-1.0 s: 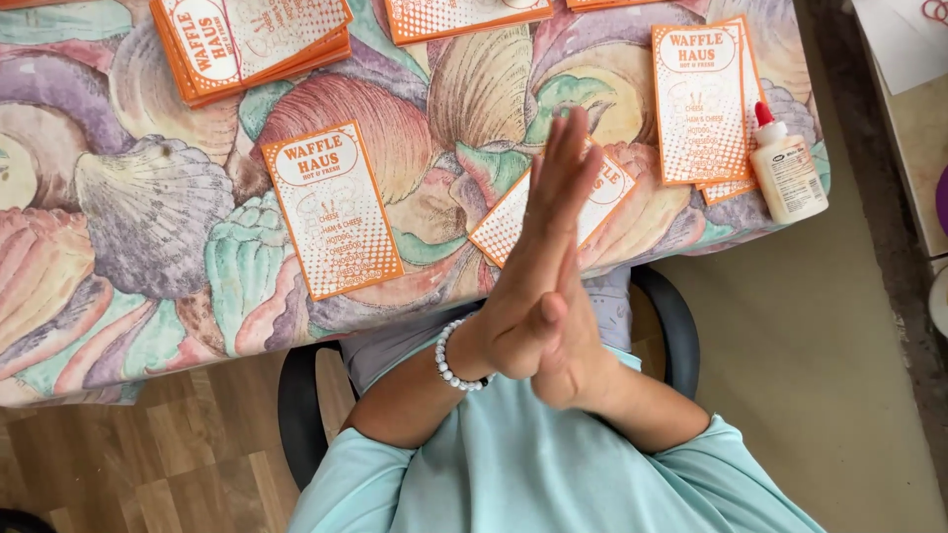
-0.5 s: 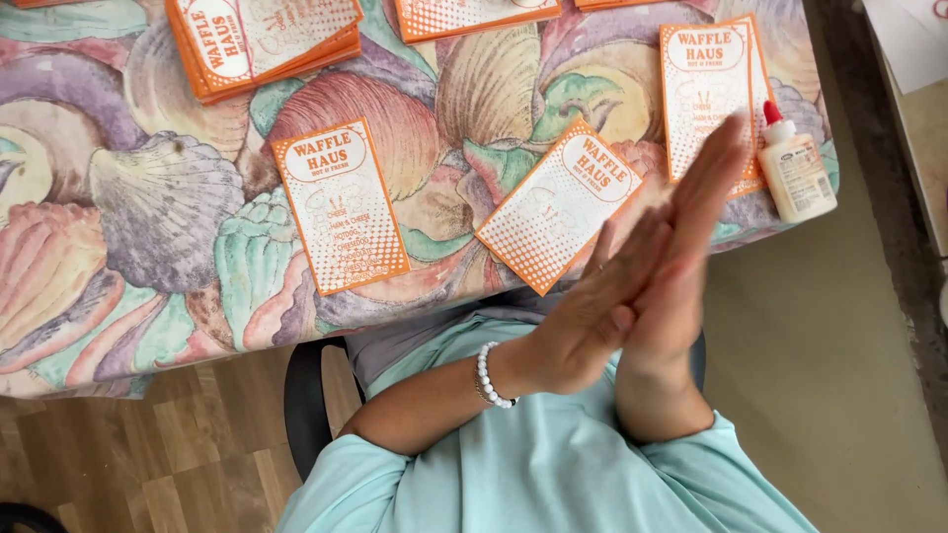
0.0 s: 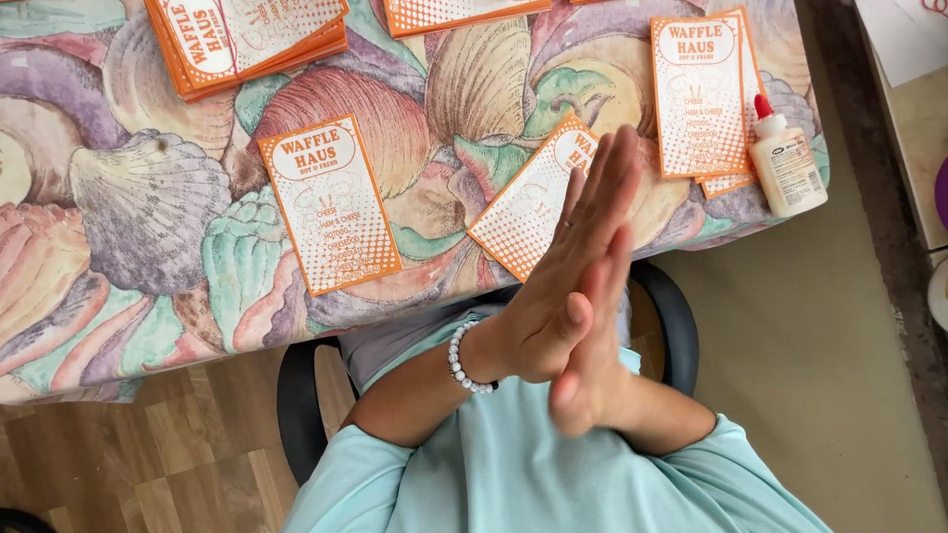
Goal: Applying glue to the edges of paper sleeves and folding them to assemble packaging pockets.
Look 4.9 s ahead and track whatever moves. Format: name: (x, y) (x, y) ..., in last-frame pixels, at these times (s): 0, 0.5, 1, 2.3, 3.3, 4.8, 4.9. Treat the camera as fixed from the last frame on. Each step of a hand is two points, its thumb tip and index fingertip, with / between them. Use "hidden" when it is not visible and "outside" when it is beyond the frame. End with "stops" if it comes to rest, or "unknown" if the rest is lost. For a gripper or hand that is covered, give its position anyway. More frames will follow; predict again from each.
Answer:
orange and white Waffle Haus paper sleeve: (550, 200) (550, 200) (550, 200) (550, 200) (564, 224) (572, 254) (572, 255)
left hand: (585, 310)/(627, 176) (555, 213)/(557, 193) (527, 236)/(524, 240) (499, 215)/(470, 225) (485, 217)/(484, 213) (489, 249)/(485, 247) (490, 250)/(486, 247)
right hand: (571, 377)/(614, 266) (554, 344)/(558, 336) (655, 247)/(584, 229) (641, 191)/(661, 199) (615, 202)/(650, 153) (674, 201)/(782, 129) (674, 199)/(775, 133)

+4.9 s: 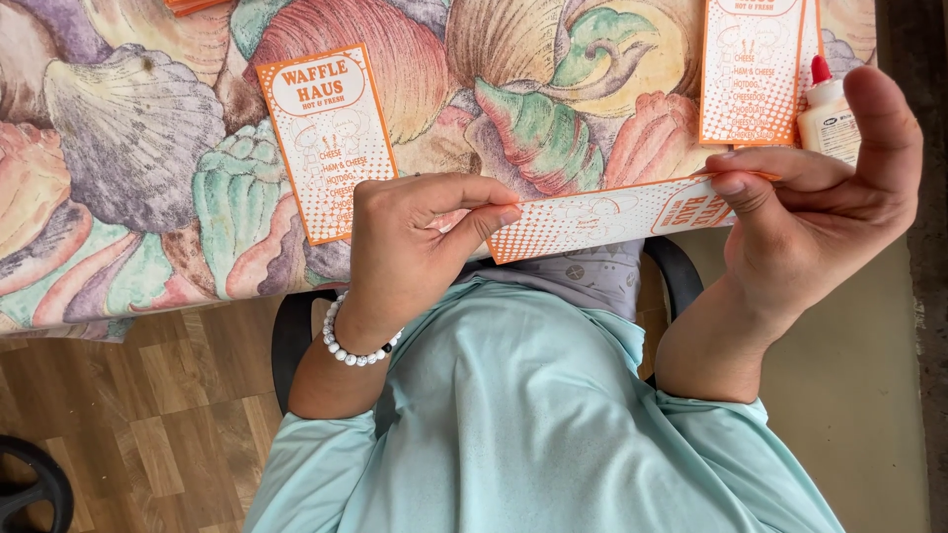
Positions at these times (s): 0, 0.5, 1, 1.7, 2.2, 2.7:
orange and white Waffle Haus paper sleeve: (616, 216) (614, 207) (614, 221) (614, 214) (643, 209) (603, 223)
left hand: (516, 206)/(511, 203) (503, 197)/(498, 178) (506, 206)/(499, 206) (504, 206)/(497, 207) (583, 229)/(582, 194) (578, 207)/(570, 202)
right hand: (724, 163)/(858, 90) (741, 174)/(888, 85) (737, 163)/(890, 76) (727, 158)/(873, 70) (764, 218)/(916, 177) (636, 204)/(753, 93)

